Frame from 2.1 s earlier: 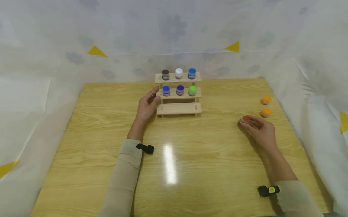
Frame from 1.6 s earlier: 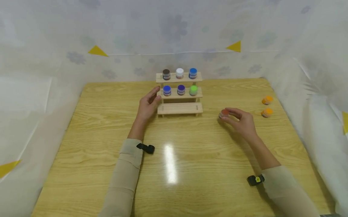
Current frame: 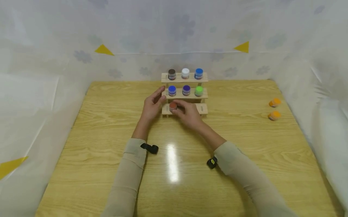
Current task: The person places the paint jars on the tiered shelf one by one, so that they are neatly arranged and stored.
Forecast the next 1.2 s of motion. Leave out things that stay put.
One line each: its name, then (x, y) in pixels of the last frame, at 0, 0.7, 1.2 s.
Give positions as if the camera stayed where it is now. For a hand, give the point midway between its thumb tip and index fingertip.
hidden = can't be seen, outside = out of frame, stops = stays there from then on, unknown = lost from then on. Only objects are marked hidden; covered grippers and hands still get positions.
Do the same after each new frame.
right hand: (174, 106) (176, 106) (193, 109)

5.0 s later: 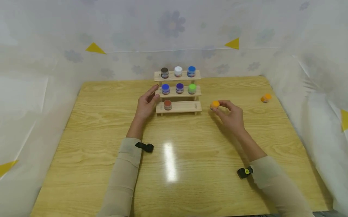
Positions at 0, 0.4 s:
orange paint jar: (215, 105) (196, 106)
right hand: (217, 106) (198, 107)

